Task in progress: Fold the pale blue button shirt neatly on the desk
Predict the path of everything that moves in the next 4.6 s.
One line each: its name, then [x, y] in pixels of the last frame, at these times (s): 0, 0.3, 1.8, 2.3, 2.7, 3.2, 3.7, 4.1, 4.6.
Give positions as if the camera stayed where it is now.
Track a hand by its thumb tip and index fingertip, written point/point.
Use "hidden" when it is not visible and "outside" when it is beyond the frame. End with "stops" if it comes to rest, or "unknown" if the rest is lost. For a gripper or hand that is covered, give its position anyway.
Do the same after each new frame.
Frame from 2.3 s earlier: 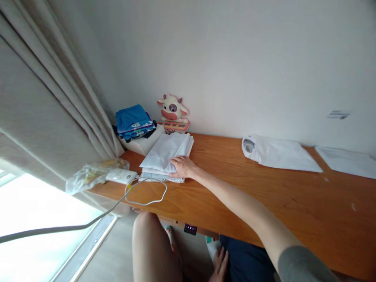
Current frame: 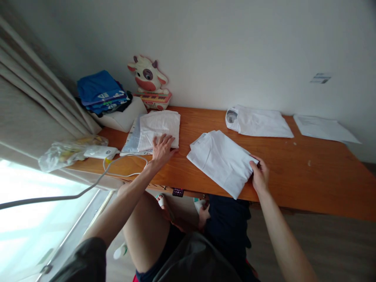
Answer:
pale blue button shirt: [222, 161] [222, 161] [220, 160] [218, 155] [211, 174] [215, 169] [214, 182] [212, 185] [211, 185]
folded white garment: [160, 129] [158, 126] [152, 132] stops
left hand: [175, 147]/[176, 140] [157, 132]/[158, 130] outside [243, 192]/[246, 191] [192, 164]/[188, 157] [198, 143]/[199, 144] [197, 194]/[198, 191] [197, 177]/[202, 171] [185, 189]/[191, 185]
right hand: [251, 161]/[251, 156] [251, 161]/[251, 156] [248, 163]/[251, 155] [245, 163]/[248, 155] [240, 184]/[242, 173] [239, 154]/[238, 155] [241, 195]/[236, 197] [225, 178]/[222, 168] [239, 192]/[238, 183]

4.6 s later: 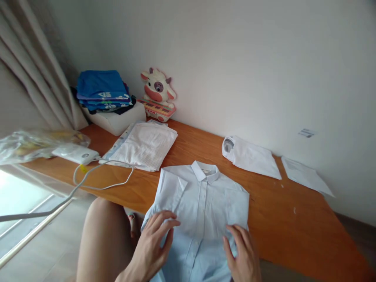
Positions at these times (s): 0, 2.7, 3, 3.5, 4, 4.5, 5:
pale blue button shirt: [199, 223] [209, 231] [208, 232] [209, 229] [210, 230] [213, 232] [207, 229]
left hand: [168, 225]/[177, 220] [153, 218]/[151, 215] [163, 181]/[156, 174] [174, 174]/[170, 169] [173, 178]/[172, 164] [198, 191]/[199, 169] [201, 179]/[199, 166]
right hand: [228, 238]/[228, 226] [290, 247]/[285, 247] [273, 213]/[275, 214] [280, 217]/[285, 211] [277, 229]/[285, 215] [260, 225]/[256, 204] [236, 198]/[243, 187]

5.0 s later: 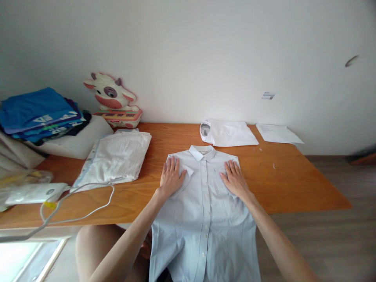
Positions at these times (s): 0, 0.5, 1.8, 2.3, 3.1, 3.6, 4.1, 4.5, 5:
left hand: [184, 171]/[179, 159] [185, 170]/[173, 157] [158, 198]/[164, 187] [154, 195]/[159, 192] [150, 203]/[157, 199] [181, 176]/[175, 163] [187, 172]/[172, 158] [186, 171]/[168, 157] [185, 170]/[167, 157]
right hand: [221, 175]/[225, 163] [224, 168]/[232, 159] [250, 198]/[247, 188] [251, 194]/[248, 188] [253, 199]/[248, 196] [223, 174]/[225, 163] [221, 170]/[233, 159] [222, 167]/[238, 158] [220, 167]/[232, 159]

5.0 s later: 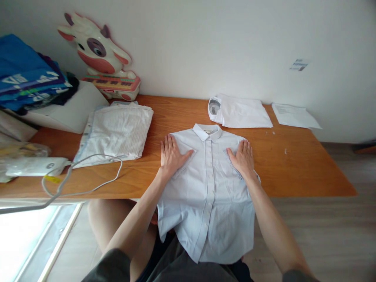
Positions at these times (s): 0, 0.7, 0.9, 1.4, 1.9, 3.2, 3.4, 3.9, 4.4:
pale blue button shirt: [209, 190] [208, 193] [209, 204] [212, 210] [214, 207] [208, 168] stops
left hand: [192, 151]/[172, 136] [171, 226]/[169, 226] [164, 241]/[165, 239] [162, 252]/[160, 243] [155, 247]/[157, 227] [166, 154]/[168, 152] [165, 154]/[168, 153] [168, 158]/[170, 150] unknown
right hand: [229, 150]/[243, 141] [246, 240]/[243, 236] [265, 253]/[255, 244] [262, 257]/[261, 249] [298, 234]/[282, 218] [255, 153]/[254, 153] [255, 154]/[252, 155] [255, 154]/[251, 148] [254, 157]/[252, 144]

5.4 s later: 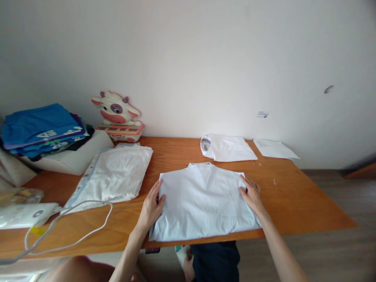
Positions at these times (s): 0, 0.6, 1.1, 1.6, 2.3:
pale blue button shirt: [202, 204] [203, 202] [202, 202] [201, 205] [203, 196]

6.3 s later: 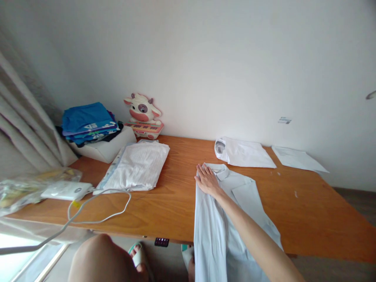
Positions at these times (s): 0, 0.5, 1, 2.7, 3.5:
pale blue button shirt: [226, 231] [226, 231] [228, 220] [222, 225] [224, 240]
right hand: [196, 177]/[198, 166] [196, 172]/[196, 163] [268, 216]/[270, 208] unknown

